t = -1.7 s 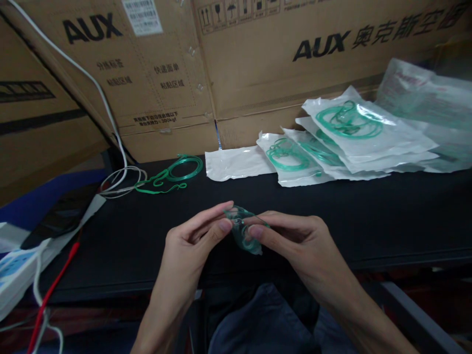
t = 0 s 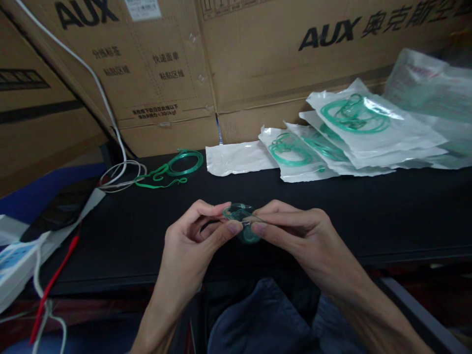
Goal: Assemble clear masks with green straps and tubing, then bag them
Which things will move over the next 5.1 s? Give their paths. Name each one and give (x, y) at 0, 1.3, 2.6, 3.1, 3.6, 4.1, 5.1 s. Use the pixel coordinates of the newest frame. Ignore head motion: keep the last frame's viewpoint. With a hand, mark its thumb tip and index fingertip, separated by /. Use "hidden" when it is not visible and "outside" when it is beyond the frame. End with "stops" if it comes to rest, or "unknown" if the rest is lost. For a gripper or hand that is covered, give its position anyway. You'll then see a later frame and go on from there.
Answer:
clear oxygen mask: (244, 221) (248, 214) (239, 233) (239, 234) (236, 231) (243, 235) (240, 229)
left hand: (240, 223)/(228, 216) (232, 215)/(232, 223) (228, 230)/(228, 234) (228, 231)/(228, 242) (227, 227)/(227, 222) (227, 230)/(232, 230) (232, 229)/(238, 234)
right hand: (251, 231)/(241, 222) (243, 234)/(245, 201) (257, 240)/(245, 228) (259, 241)/(244, 230) (259, 242)/(245, 225) (255, 249)/(255, 232) (249, 235)/(239, 228)

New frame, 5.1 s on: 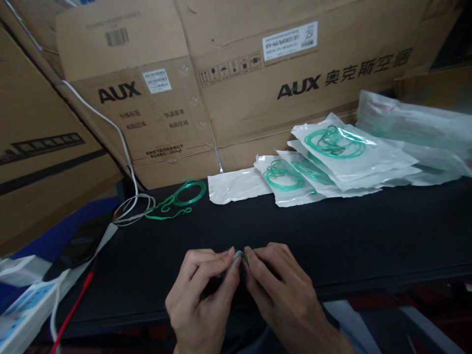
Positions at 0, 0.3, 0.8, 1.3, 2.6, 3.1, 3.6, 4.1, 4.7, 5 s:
left hand: (232, 258)/(236, 263) (232, 258)/(237, 259) (232, 259)/(237, 266) (232, 257)/(233, 259) (239, 264)/(239, 275) (237, 259)/(237, 263) (234, 259)/(236, 262) (235, 255)/(239, 252) (237, 261)/(245, 257) (238, 259)/(244, 253)
right hand: (248, 264)/(238, 257) (249, 268)/(240, 259) (247, 268)/(238, 258) (254, 260)/(246, 246) (262, 277)/(243, 274) (260, 273)/(241, 268) (255, 269)/(245, 258) (255, 267)/(241, 258) (256, 263)/(242, 257) (257, 262)/(243, 252)

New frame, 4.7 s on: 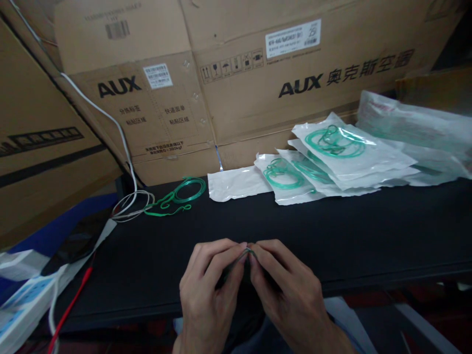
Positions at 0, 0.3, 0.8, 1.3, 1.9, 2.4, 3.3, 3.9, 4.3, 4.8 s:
clear oxygen mask: (247, 253) (247, 252) (245, 245) (247, 256) (267, 245) (272, 236) (276, 227) (263, 229) stops
green elastic strap: (165, 205) (165, 205) (165, 205) (165, 205) (170, 205) (210, 273) (217, 275) (216, 279) (214, 283) (213, 283)
left hand: (237, 257)/(245, 253) (238, 255)/(244, 249) (246, 256)/(240, 228) (241, 252)/(243, 236) (178, 215)/(182, 217) (223, 237)/(231, 232) (250, 220)/(247, 222) (250, 214)/(252, 211) (253, 217)/(255, 215) (257, 213)/(259, 213)
right hand: (256, 259)/(242, 253) (257, 258)/(243, 248) (260, 244)/(249, 234) (256, 245)/(244, 242) (271, 234)/(263, 234) (278, 227)/(269, 228) (279, 218)/(274, 217) (266, 220)/(256, 219) stops

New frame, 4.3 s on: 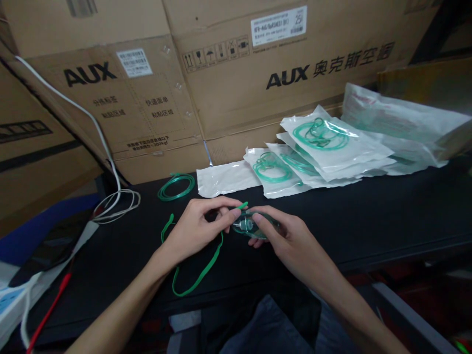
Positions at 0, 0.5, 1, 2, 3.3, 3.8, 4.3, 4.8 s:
green elastic strap: (196, 282) (196, 283) (191, 285) (190, 283) (197, 278) (196, 275) (194, 272) (194, 278)
left hand: (239, 212)/(242, 211) (243, 208)/(246, 208) (240, 217)/(241, 219) (239, 215)/(239, 216) (247, 229)/(242, 225) (254, 232)/(249, 217) (250, 233)/(254, 221) (250, 226)/(248, 218)
right hand: (253, 217)/(242, 216) (253, 215)/(242, 217) (253, 214)/(245, 215) (252, 218)/(243, 218) (252, 220)/(249, 218) (253, 224)/(251, 225) (252, 225)/(250, 227) (259, 218)/(261, 223)

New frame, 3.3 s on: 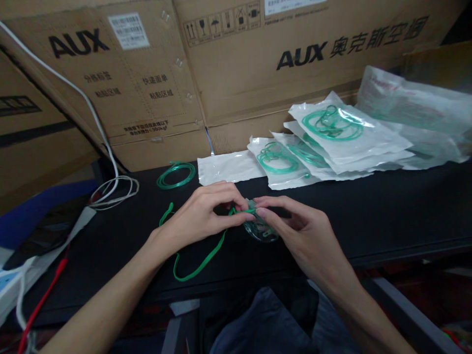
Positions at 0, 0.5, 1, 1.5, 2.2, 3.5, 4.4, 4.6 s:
clear oxygen mask: (260, 221) (258, 212) (255, 214) (259, 217) (259, 218) (252, 213) (253, 218) (257, 218)
green elastic strap: (197, 270) (197, 267) (195, 264) (195, 269) (198, 268) (196, 263) (211, 226) (199, 232)
left hand: (251, 219)/(246, 215) (259, 224)/(253, 208) (254, 224)/(259, 211) (255, 217)/(252, 208) (252, 217)/(250, 208) (203, 187)/(207, 186) (238, 186)/(247, 178) (209, 158)/(213, 151)
right hand: (258, 211)/(254, 208) (258, 215)/(256, 215) (257, 215)/(255, 218) (265, 208)/(267, 214) (283, 195)/(288, 199) (258, 230)/(242, 200) (254, 221)/(251, 207) (253, 218)/(253, 204)

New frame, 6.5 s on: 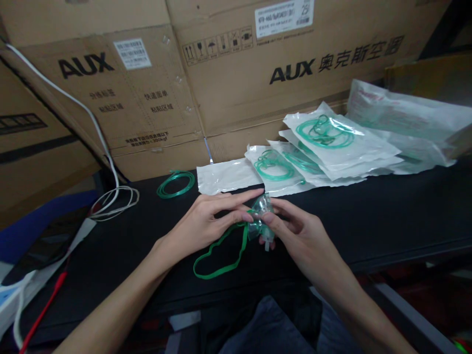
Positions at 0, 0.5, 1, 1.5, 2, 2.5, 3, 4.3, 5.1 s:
clear oxygen mask: (261, 219) (259, 224) (262, 225) (260, 222) (250, 215) (237, 208) (243, 212) (261, 220) (260, 217)
green elastic strap: (214, 272) (208, 283) (209, 284) (209, 285) (209, 286) (200, 258) (202, 256) (215, 256) (212, 254)
left hand: (250, 217)/(262, 193) (256, 229)/(267, 208) (258, 232)/(265, 214) (255, 228)/(263, 216) (240, 216)/(253, 208) (230, 207)/(240, 200) (232, 211)/(243, 203) (256, 215)/(261, 206) (257, 221)/(255, 216)
right hand: (259, 212)/(254, 206) (265, 215)/(268, 212) (263, 219)/(261, 223) (272, 218)/(271, 225) (273, 219)/(273, 226) (276, 216)/(276, 222) (274, 217)/(275, 221) (261, 218)/(251, 211) (253, 228)/(253, 208)

